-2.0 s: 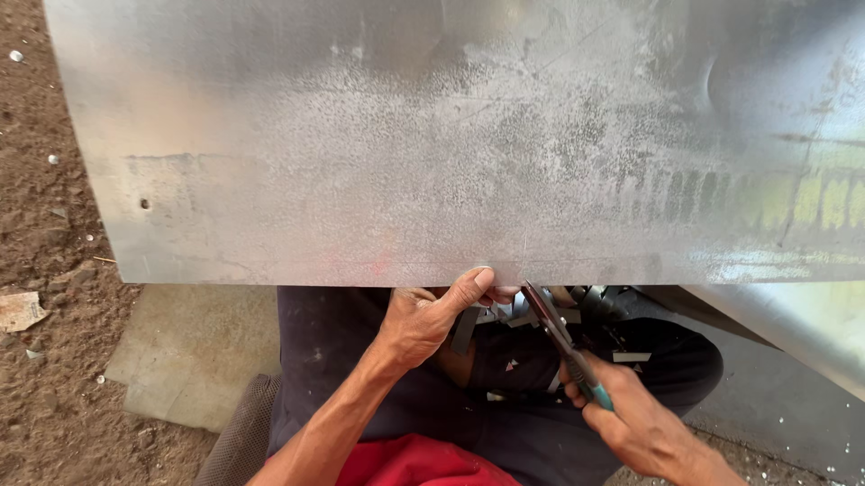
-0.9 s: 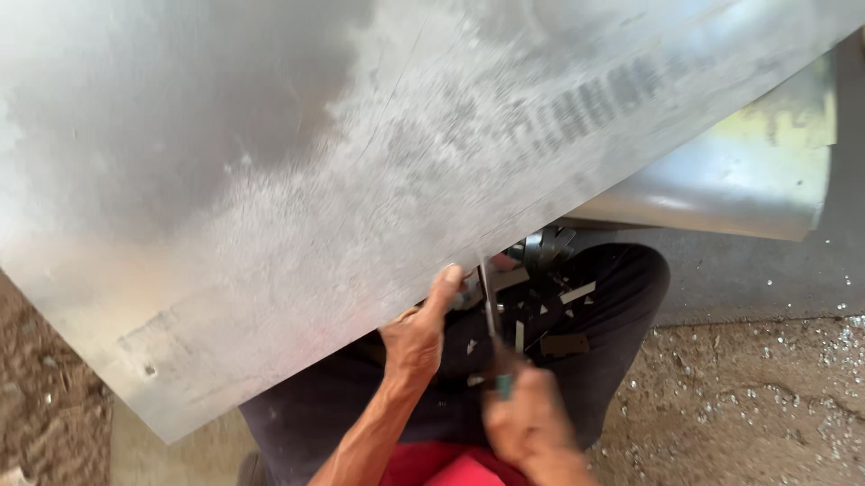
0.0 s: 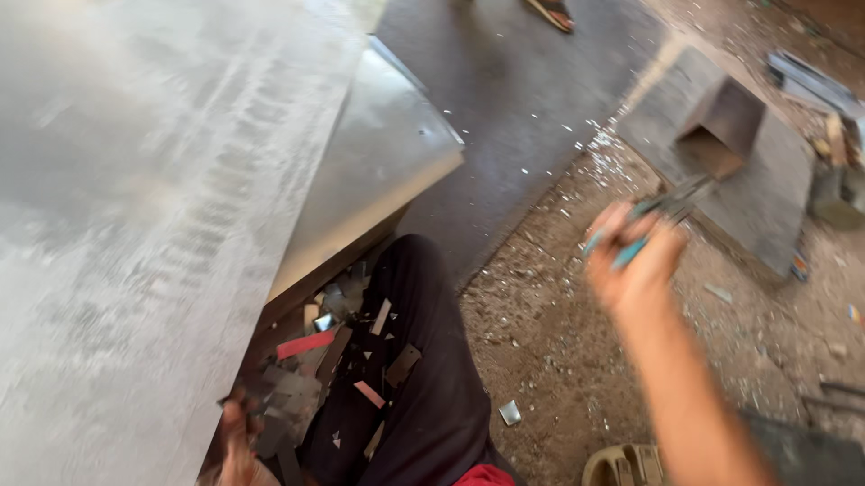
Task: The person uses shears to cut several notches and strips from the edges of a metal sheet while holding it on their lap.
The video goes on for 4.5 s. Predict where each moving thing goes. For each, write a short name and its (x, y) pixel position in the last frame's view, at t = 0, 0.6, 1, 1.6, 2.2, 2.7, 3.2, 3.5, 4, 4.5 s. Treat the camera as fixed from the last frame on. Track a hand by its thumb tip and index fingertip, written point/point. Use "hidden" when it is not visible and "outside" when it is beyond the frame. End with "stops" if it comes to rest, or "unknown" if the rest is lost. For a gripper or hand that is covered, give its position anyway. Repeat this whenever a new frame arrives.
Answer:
teal-handled metal shears: (651, 219) (424, 445) (387, 476) (362, 477) stops
metal sheet with green band: (142, 203) (5, 370) outside outside outside outside outside outside outside outside
small dark notched metal template: (403, 364) (403, 364) (403, 364) (403, 364) (403, 364) (356, 328) (302, 286) (312, 273) (350, 279) hidden
left hand: (299, 382)/(290, 374) (241, 397)/(241, 390) (235, 400)/(244, 393) outside outside outside (233, 420)/(264, 417) (238, 423)/(271, 421) (254, 414)/(289, 426) (248, 420)/(278, 427)
right hand: (639, 222)/(645, 227) (477, 418)/(470, 416) (426, 417)/(431, 401) (236, 382)/(234, 384) (252, 407)/(266, 419) (343, 367)/(331, 347) (301, 306)/(290, 290) (303, 286)/(292, 279) (343, 295)/(331, 294) (312, 270)/(297, 274)

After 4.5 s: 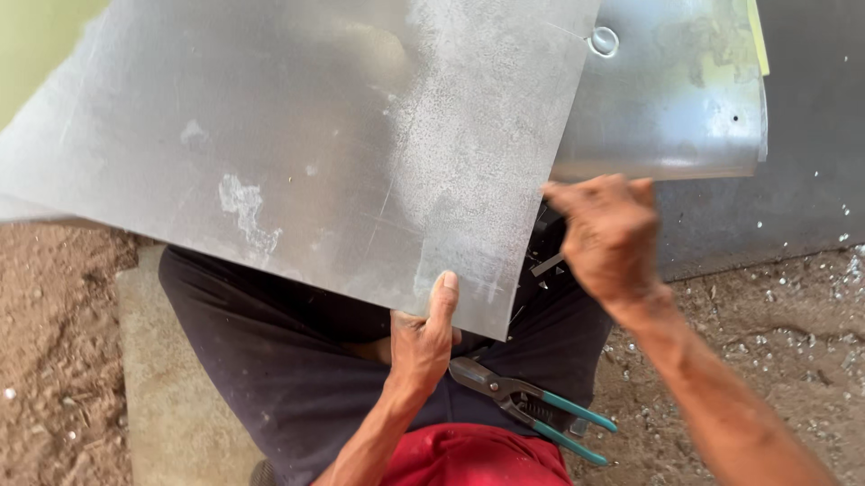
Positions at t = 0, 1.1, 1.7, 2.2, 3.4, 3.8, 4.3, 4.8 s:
teal-handled metal shears: (524, 401) (562, 425) (639, 328) (634, 351) (388, 377) (437, 366) (761, 399) (764, 376)
metal sheet with green band: (304, 135) (421, 143) (524, 155) (494, 159) (284, 183) (271, 198) (290, 209) (282, 213)
left hand: (449, 280)/(460, 303) (537, 267)/(542, 275) (623, 261)/(616, 258) (620, 264)/(607, 256) (308, 353)/(316, 358) (320, 349)/(328, 352) (347, 353)/(350, 354) (338, 351)/(340, 353)
right hand: (566, 194)/(551, 190) (596, 465)/(591, 437) (620, 397)/(592, 373) (626, 421)/(611, 404) (461, 431)/(419, 407) (488, 413)/(472, 390) (760, 382)/(744, 359) (683, 393)/(677, 369)

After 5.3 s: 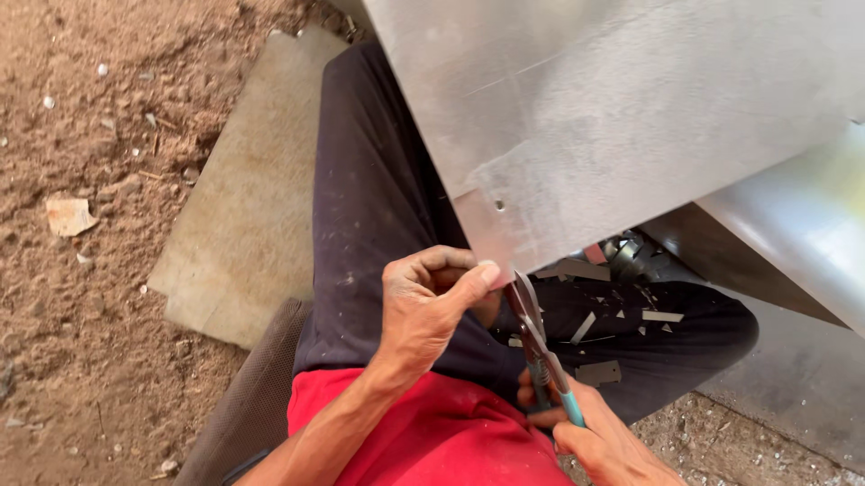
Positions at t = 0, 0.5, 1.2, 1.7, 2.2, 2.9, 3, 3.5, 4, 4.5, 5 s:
teal-handled metal shears: (541, 351) (543, 342) (543, 320) (539, 303) (591, 368) (535, 288) (538, 287) (525, 272) (638, 401) (640, 391) (638, 372)
metal sheet with green band: (595, 108) (587, 115) (598, 101) (599, 86) (604, 99) (502, 108) (498, 108) (531, 110) (665, 165) (735, 202) (702, 193)
short rectangular metal strip: hidden hidden (496, 266) (452, 250) hidden hidden hidden hidden hidden hidden hidden
left hand: (489, 271)/(488, 271) (493, 275)/(489, 278) (508, 296)/(499, 298) (456, 268)/(441, 255) (562, 258)/(559, 276) (407, 256)/(411, 231) (404, 255)/(408, 231) (382, 192)/(389, 207) (684, 324)/(680, 319) (718, 332)/(708, 326) (706, 328)/(698, 319)
right hand: (569, 431)/(539, 376) (570, 424)/(536, 357) (550, 385)/(539, 360) (564, 371)/(563, 366) (592, 425)/(576, 418) (574, 352)/(537, 316) (574, 348)/(546, 315) (576, 327)/(568, 322) (607, 460)/(580, 396) (618, 434)/(605, 383) (595, 408)/(590, 390)

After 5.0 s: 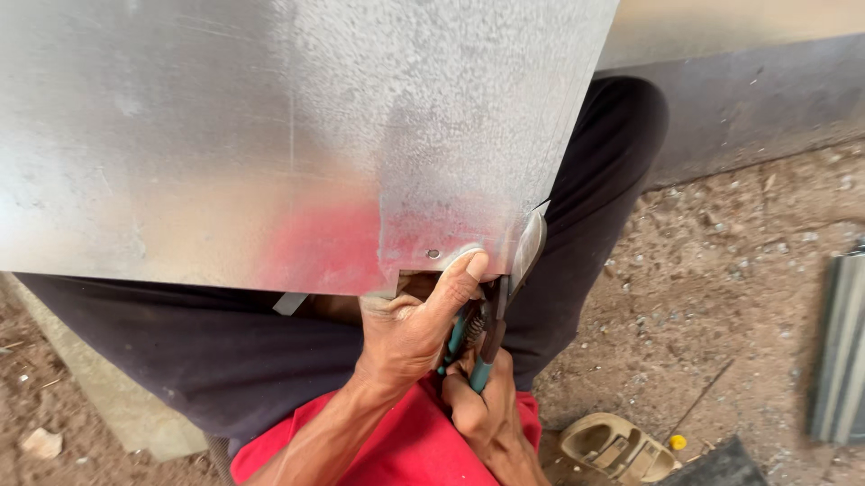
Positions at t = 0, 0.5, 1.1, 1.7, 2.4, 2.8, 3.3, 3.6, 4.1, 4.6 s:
teal-handled metal shears: (493, 308) (433, 327) (525, 267) (404, 247) (388, 286) (358, 290) (394, 247) (388, 244) (355, 301) (354, 310)
metal sheet with green band: (297, 142) (51, 217) (30, 216) outside outside outside outside outside outside outside
left hand: (480, 262)/(478, 246) (180, 394)/(170, 374) (207, 395)/(211, 373) (33, 411)/(62, 382) (32, 424)/(42, 396) (41, 414)/(49, 394) (41, 417)/(54, 390) (42, 410)/(54, 389) (35, 405)/(45, 387) (23, 446)/(24, 418)
right hand: (455, 383)/(447, 363) (448, 402)/(433, 370) (516, 362)/(500, 353) (392, 375)/(367, 334) (340, 436)/(321, 395) (291, 442)/(290, 427) (366, 362)/(354, 326) (350, 368)/(343, 337) (285, 444)/(285, 432) (304, 449)/(289, 422)

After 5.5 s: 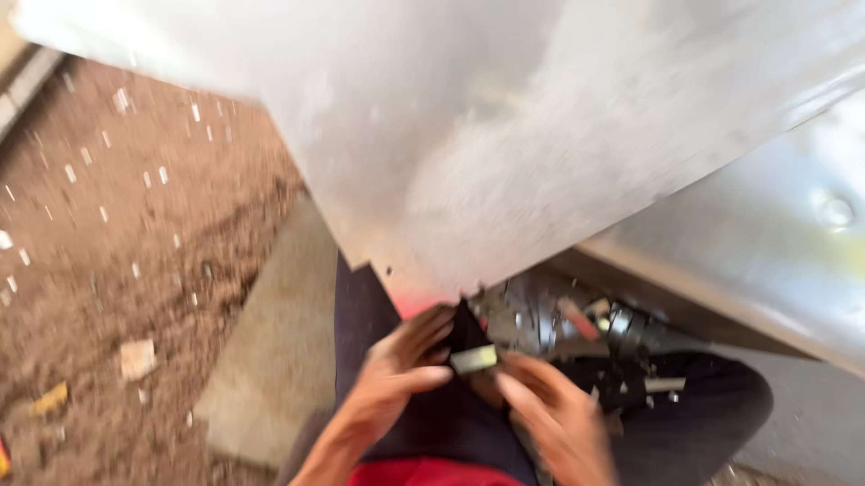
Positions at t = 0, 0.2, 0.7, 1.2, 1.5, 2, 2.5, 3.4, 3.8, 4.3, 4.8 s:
teal-handled metal shears: (531, 460) (536, 477) stops
metal sheet with green band: (500, 121) (570, 118) (754, 108) outside outside outside hidden hidden hidden hidden hidden
large metal sheet with ring mark: (750, 236) (750, 236) (750, 236) (750, 236) (750, 236) (750, 236) (685, 145) (724, 224) (741, 243) (693, 245) (677, 236)
small dark notched metal template: (537, 399) (537, 399) (537, 399) (537, 399) (537, 399) (537, 399) (537, 399) outside outside outside outside
left hand: (437, 368)/(434, 316) (321, 258)/(339, 243) (550, 165)/(534, 179) outside outside (786, 174)/(802, 137) (780, 376)/(812, 340) (765, 404)/(864, 426) (779, 417)/outside (794, 441)/outside (768, 408)/outside
right hand: (516, 389)/(512, 369) (446, 305)/(431, 316) outside outside outside outside outside outside outside outside outside

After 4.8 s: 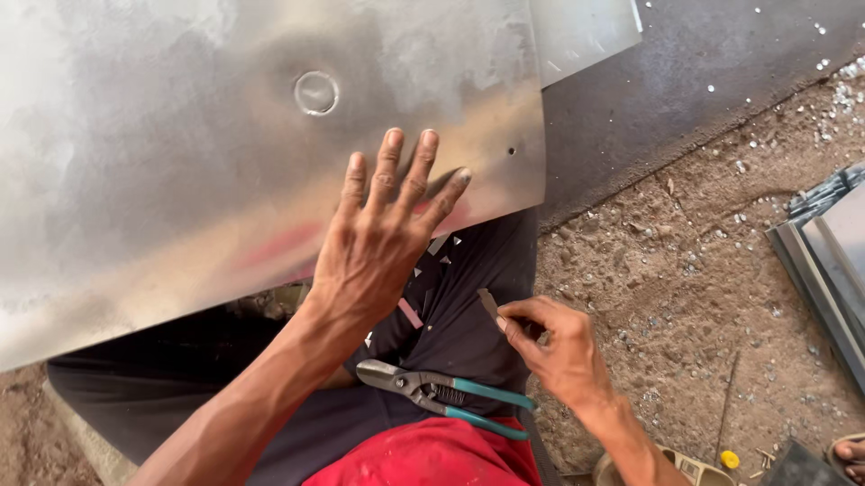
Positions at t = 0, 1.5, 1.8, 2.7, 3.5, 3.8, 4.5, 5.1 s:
teal-handled metal shears: (438, 392) (493, 309) (493, 302) (482, 339) (480, 298) (445, 305) (446, 296) (435, 330)
large metal sheet with ring mark: (257, 149) (329, 169) (341, 168) (264, 194) (114, 319) (102, 321) (97, 280) (222, 223)
left hand: (401, 231)/(461, 175) (487, 233)/(483, 224) (492, 229)/(490, 223) (420, 263)/(426, 251) (215, 431)/(215, 382) (234, 416)/(234, 409) (214, 347)/(242, 334) (335, 275)/(348, 264)
right hand: (506, 326)/(503, 309) (465, 375)/(444, 334) (467, 365)/(451, 343) (455, 417)/(440, 406) (524, 363)/(494, 321) (481, 360)/(470, 335) (450, 399)/(435, 355) (403, 410)/(387, 364)

